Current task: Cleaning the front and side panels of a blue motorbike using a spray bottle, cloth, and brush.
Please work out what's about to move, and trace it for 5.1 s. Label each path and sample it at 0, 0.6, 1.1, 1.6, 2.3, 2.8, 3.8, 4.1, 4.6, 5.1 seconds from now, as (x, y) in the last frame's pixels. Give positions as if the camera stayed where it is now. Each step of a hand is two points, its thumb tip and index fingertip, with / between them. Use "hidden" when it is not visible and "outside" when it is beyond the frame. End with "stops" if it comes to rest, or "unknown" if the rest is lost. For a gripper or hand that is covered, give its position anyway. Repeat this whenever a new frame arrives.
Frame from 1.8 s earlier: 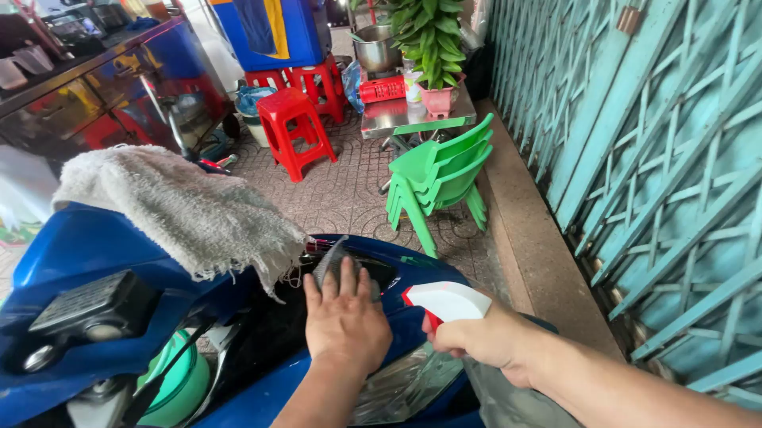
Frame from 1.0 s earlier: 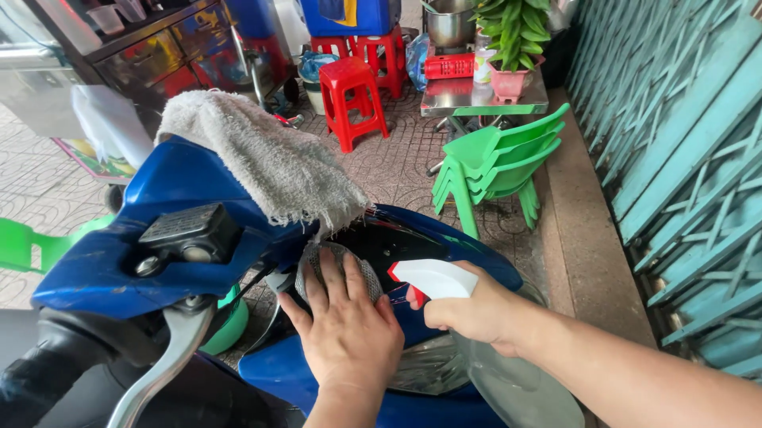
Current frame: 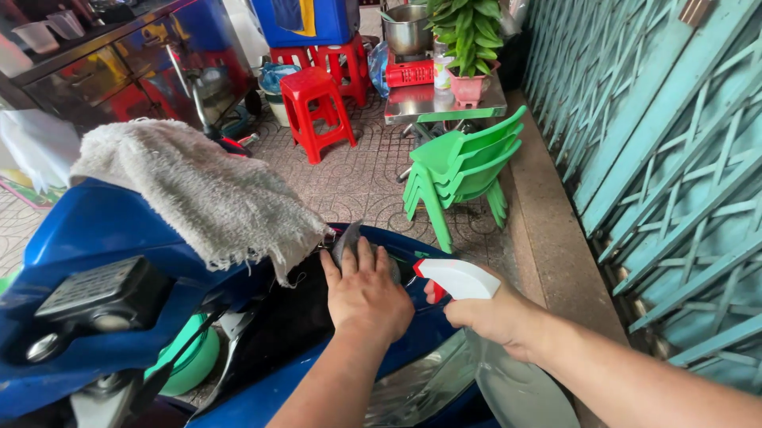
clear spray bottle with white and red trigger head: (495, 352) (518, 375) (515, 380) (520, 377) (532, 370) (525, 388) outside outside outside outside
grey mesh scrubbing cloth: (355, 247) (278, 249) (377, 281) (355, 256) (340, 243) (348, 244) (335, 323) (382, 354) (387, 361) (427, 350)
left hand: (399, 285)/(379, 242) (333, 274)/(323, 272) (405, 315)/(388, 279) (384, 290)/(377, 264) (371, 281)/(346, 228) (381, 283)/(364, 235) (358, 385)/(360, 321) outside/(400, 370) outside/(411, 375) (415, 419)/(444, 366)
right hand: (448, 315)/(422, 277) (466, 337)/(450, 328) (465, 341)/(449, 330) (477, 343)/(450, 327) (485, 329)/(476, 313) (474, 346)/(467, 331) outside/(477, 406) outside/(483, 407) outside/(495, 427) outside/(507, 427)

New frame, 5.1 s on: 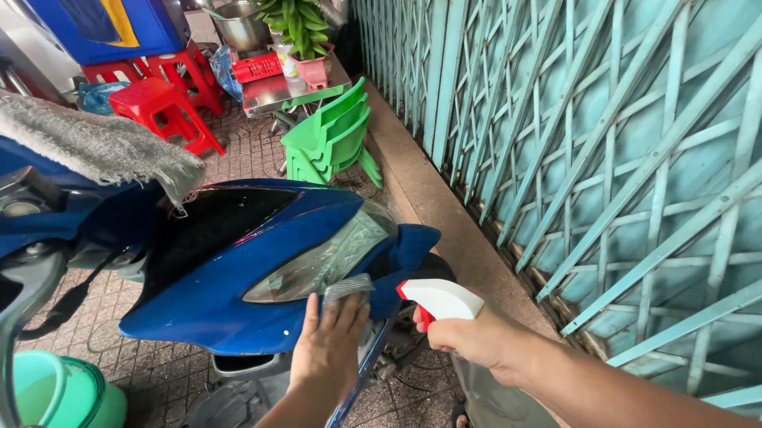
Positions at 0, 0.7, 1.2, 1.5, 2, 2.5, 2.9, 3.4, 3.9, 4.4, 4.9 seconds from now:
clear spray bottle with white and red trigger head: (474, 372) (457, 376) (450, 373) (443, 375) (426, 366) (397, 350) (409, 348) (452, 355) (476, 350) (476, 353) (473, 342)
grey mesh scrubbing cloth: (348, 291) (301, 326) (304, 333) (328, 310) (276, 292) (266, 286) (209, 284) (289, 248) (328, 260) (337, 260) (345, 264)
left hand: (349, 349)/(365, 300) (283, 381)/(311, 342) (283, 382)/(305, 356) (315, 361)/(340, 323) (289, 351)/(290, 288) (287, 347)/(281, 283) (250, 334)/(227, 274) (311, 299)/(308, 244) (347, 314)/(343, 263) (353, 312)/(352, 262) (362, 314)/(361, 266)
right hand: (430, 337)/(412, 317) (416, 347)/(403, 333) (409, 347)/(397, 333) (398, 346)/(384, 332) (380, 335)/(361, 316) (354, 321)/(333, 302) (371, 319)/(350, 303) (413, 322)/(404, 310) (428, 326)/(426, 304) (437, 317)/(429, 307) (439, 315)/(433, 305)

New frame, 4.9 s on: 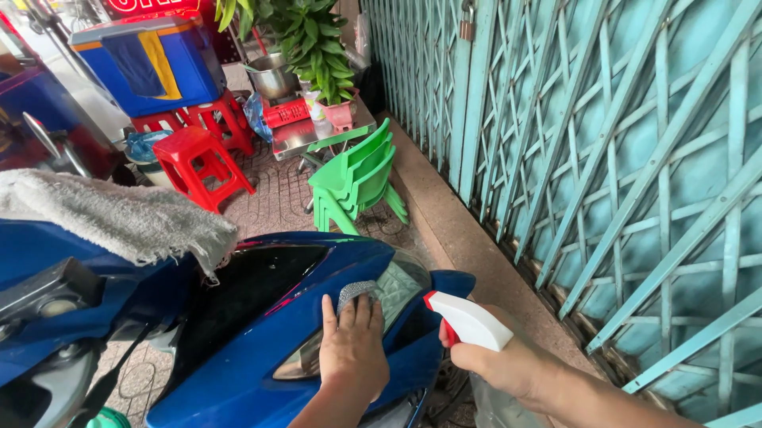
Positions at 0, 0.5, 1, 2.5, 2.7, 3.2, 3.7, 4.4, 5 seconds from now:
clear spray bottle with white and red trigger head: (488, 385) (490, 380) (487, 377) (474, 403) (468, 392) (469, 352) (469, 362) (454, 358) (452, 373)
grey mesh scrubbing cloth: (358, 296) (349, 274) (363, 297) (335, 352) (342, 318) (357, 311) (329, 297) (328, 302) (314, 313)
left hand: (374, 349)/(374, 298) (366, 324)/(363, 279) (390, 341)/(380, 302) (357, 401)/(354, 358) (361, 378)/(360, 326) (371, 373)/(374, 324) (351, 338)/(345, 293) (342, 369)/(349, 305) (343, 360)/(331, 313)
right hand: (453, 354)/(446, 343) (455, 356)/(444, 342) (449, 347)/(443, 339) (429, 394)/(419, 380) (421, 372)/(418, 360) (427, 321)/(431, 325) (429, 339)/(432, 338) (406, 325)/(412, 327) (407, 349)/(405, 341)

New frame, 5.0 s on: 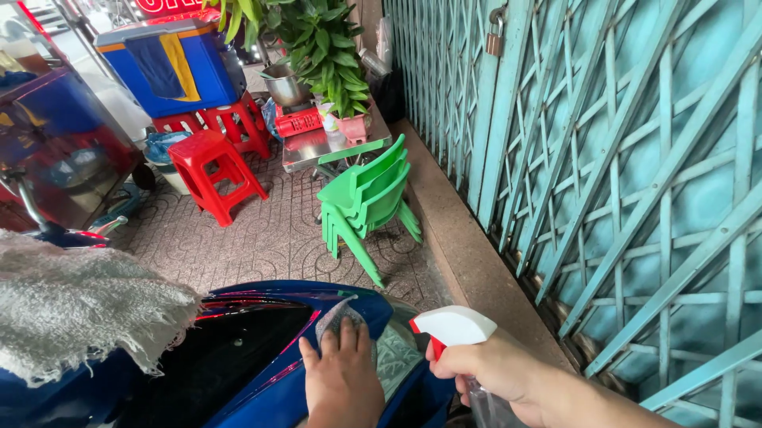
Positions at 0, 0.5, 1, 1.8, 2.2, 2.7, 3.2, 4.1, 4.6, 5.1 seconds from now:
clear spray bottle with white and red trigger head: (483, 396) (471, 392) (473, 383) (461, 377) (476, 387) (480, 389) (485, 375) (520, 399) (528, 408) (519, 398)
grey mesh scrubbing cloth: (341, 320) (350, 319) (345, 310) (337, 294) (343, 300) (309, 322) (329, 311) (341, 301) (360, 313) (368, 312)
left hand: (367, 369)/(357, 321) (381, 376)/(367, 319) (365, 368)/(360, 309) (367, 369)/(360, 294) (361, 352)/(360, 301) (336, 371)/(325, 322) (329, 360)/(346, 309) (368, 358)/(356, 300) (373, 359)/(377, 317) (372, 365)/(382, 322)
right hand: (437, 366)/(434, 357) (423, 362)/(420, 355) (424, 347)/(429, 350) (419, 351)/(420, 347) (433, 357)/(423, 355) (442, 365)/(437, 359) (449, 349)/(439, 343) (485, 366)/(477, 356) (489, 374)/(477, 357) (486, 367)/(474, 354)

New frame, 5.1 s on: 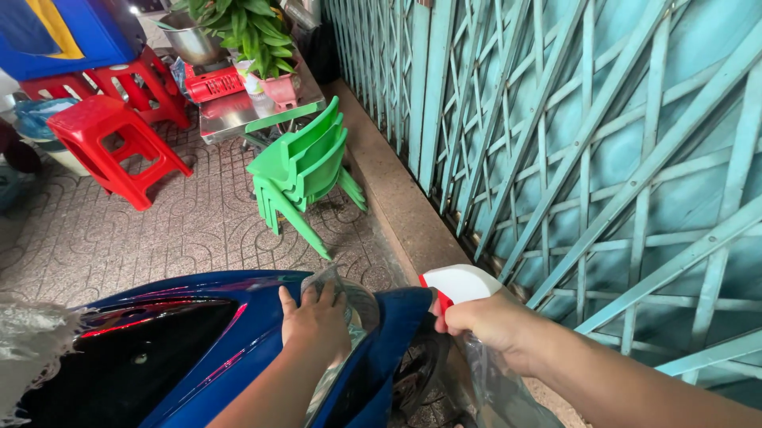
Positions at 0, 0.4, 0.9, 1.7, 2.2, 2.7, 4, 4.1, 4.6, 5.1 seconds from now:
clear spray bottle with white and red trigger head: (483, 353) (478, 345) (479, 344) (487, 370) (477, 339) (479, 355) (459, 364) stops
grey mesh scrubbing cloth: (323, 283) (324, 288) (332, 324) (360, 310) (344, 293) (345, 327) (287, 309) (288, 306) (289, 301) (269, 308)
left hand: (333, 338)/(340, 292) (336, 346)/(342, 294) (347, 381)/(349, 338) (376, 358)/(374, 326) (366, 337)/(363, 308) (361, 370)/(359, 358) (319, 360)/(304, 303) (322, 361)/(306, 302) (323, 368)/(309, 298) (295, 377)/(289, 309)
right hand: (450, 327)/(437, 316) (447, 324)/(433, 313) (448, 323)/(426, 309) (449, 344)/(443, 335) (461, 351)/(429, 321) (463, 351)/(431, 320) (417, 346)/(399, 329) (416, 347)/(405, 334) (410, 339)/(396, 319) (417, 345)/(403, 331)

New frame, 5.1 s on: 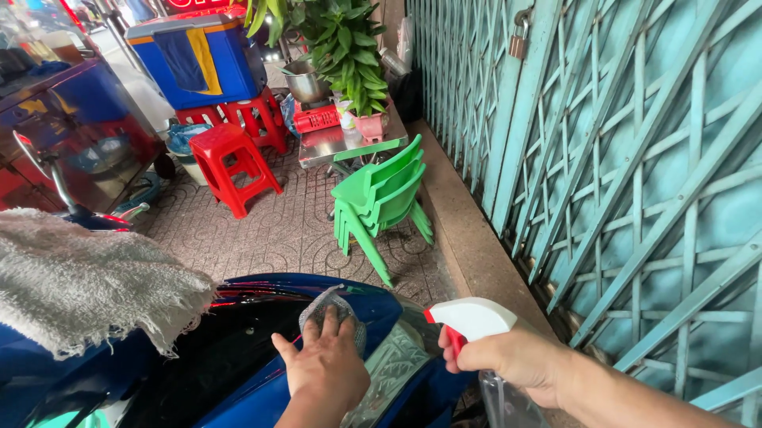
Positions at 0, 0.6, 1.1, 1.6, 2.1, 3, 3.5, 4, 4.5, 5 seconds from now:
clear spray bottle with white and red trigger head: (498, 383) (484, 384) (473, 373) (458, 372) (469, 375) (466, 382) (473, 374) (479, 378) (488, 400) (477, 394)
grey mesh scrubbing cloth: (330, 311) (330, 302) (331, 303) (290, 307) (282, 308) (308, 309) (323, 280) (325, 297) (352, 297) (337, 311)
left hand: (344, 376)/(346, 316) (344, 359)/(349, 308) (363, 354)/(351, 302) (329, 349)/(307, 305) (326, 337)/(297, 307) (328, 355)/(328, 305) (353, 307)/(339, 278) (347, 340)/(347, 298) (360, 344)/(372, 300) (349, 359)/(355, 316)
right hand: (458, 362)/(446, 348) (443, 362)/(438, 353) (437, 350)/(421, 332) (428, 351)/(411, 337) (432, 355)/(424, 346) (432, 365)/(426, 359) (435, 353)/(426, 346) (445, 355)/(429, 344) (450, 377)/(433, 364) (443, 372)/(426, 360)

